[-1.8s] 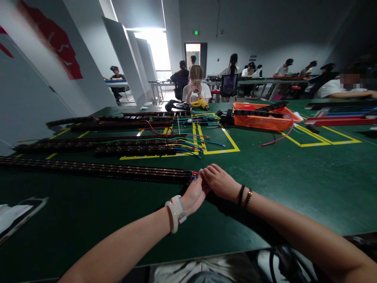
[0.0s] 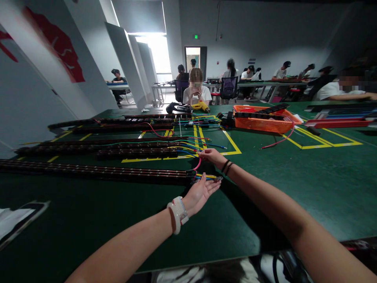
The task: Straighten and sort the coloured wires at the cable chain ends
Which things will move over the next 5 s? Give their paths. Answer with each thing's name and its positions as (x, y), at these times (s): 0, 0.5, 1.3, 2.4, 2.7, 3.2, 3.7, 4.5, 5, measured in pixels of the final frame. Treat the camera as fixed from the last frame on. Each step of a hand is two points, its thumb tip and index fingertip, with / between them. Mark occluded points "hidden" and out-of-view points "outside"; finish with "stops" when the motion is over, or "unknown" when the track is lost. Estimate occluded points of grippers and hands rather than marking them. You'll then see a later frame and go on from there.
red wire with ring terminal: (199, 163) (204, 166) (204, 168) (204, 168) (204, 168) (204, 168) (202, 171) (200, 173) (199, 174)
blue wire: (208, 179) (208, 176) (210, 180) (205, 178) (204, 179) (201, 178) (201, 178) (197, 179) (197, 179)
left hand: (206, 172)/(217, 177) (206, 170)/(217, 174) (207, 175)/(218, 180) (215, 181)/(222, 187) (221, 184)/(227, 194) (222, 184)/(227, 195) (222, 184)/(227, 194) (205, 173)/(212, 174) (207, 175)/(211, 175)
right hand: (198, 153)/(202, 158) (212, 161)/(218, 167) (209, 167)/(214, 171) (213, 177)/(223, 184) (212, 179)/(223, 185) (210, 174)/(209, 163) (204, 181)/(207, 174) (207, 176)/(209, 178) (211, 183)/(206, 180)

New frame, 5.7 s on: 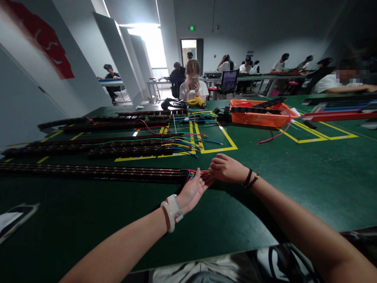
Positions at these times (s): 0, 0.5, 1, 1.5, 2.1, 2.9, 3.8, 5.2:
red wire with ring terminal: (203, 171) (203, 169) (197, 164) (199, 166) (200, 167) (200, 167) (200, 167) (198, 171)
left hand: (201, 168)/(210, 172) (200, 169)/(210, 171) (200, 170)/(211, 174) (199, 170)/(211, 173) (200, 170)/(211, 175) (200, 170)/(212, 175) (219, 183)/(224, 197) (221, 184)/(224, 196)
right hand: (212, 175)/(211, 173) (210, 169)/(210, 170) (203, 156)/(205, 161) (208, 163)/(212, 164) (207, 168)/(215, 170) (211, 173)/(222, 178) (207, 179)/(219, 184) (199, 178)/(204, 175)

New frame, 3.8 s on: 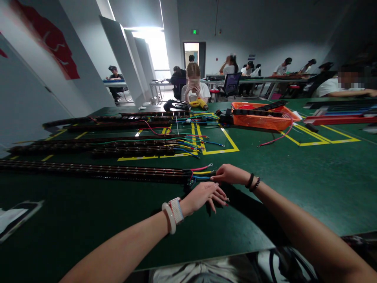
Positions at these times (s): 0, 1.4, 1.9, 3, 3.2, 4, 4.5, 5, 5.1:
red wire with ring terminal: (202, 168) (200, 171) (198, 171) (195, 171) (204, 172) (201, 167) (196, 160) (200, 159) (201, 162)
blue wire: (202, 178) (198, 178) (195, 178) (192, 177) (204, 176) (206, 175) (205, 176) (205, 170) (205, 171)
left hand: (221, 183)/(226, 198) (223, 185)/(226, 197) (208, 173)/(217, 176) (203, 170)/(209, 171) (203, 169)/(211, 172) (203, 170)/(213, 174) (202, 169)/(213, 175) (202, 165)/(213, 169) (202, 165)/(213, 170)
right hand: (209, 180)/(220, 185) (201, 179)/(206, 176) (202, 176)/(207, 176) (207, 183)/(201, 172) (211, 179)/(207, 172) (208, 163)/(209, 169) (193, 150)/(199, 155) (203, 151)/(206, 158) (207, 154)/(211, 162)

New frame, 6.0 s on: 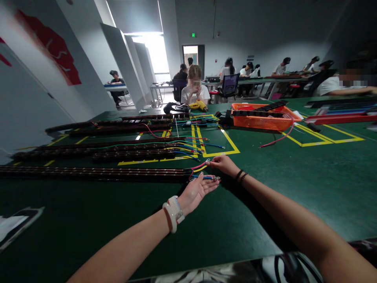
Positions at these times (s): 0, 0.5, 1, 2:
left hand: (204, 173)/(214, 177) (203, 172)/(214, 176) (206, 175)/(214, 176) (221, 205)/(226, 219)
right hand: (206, 163)/(213, 168) (210, 166)/(218, 171) (209, 176)/(219, 183) (178, 181)/(183, 170)

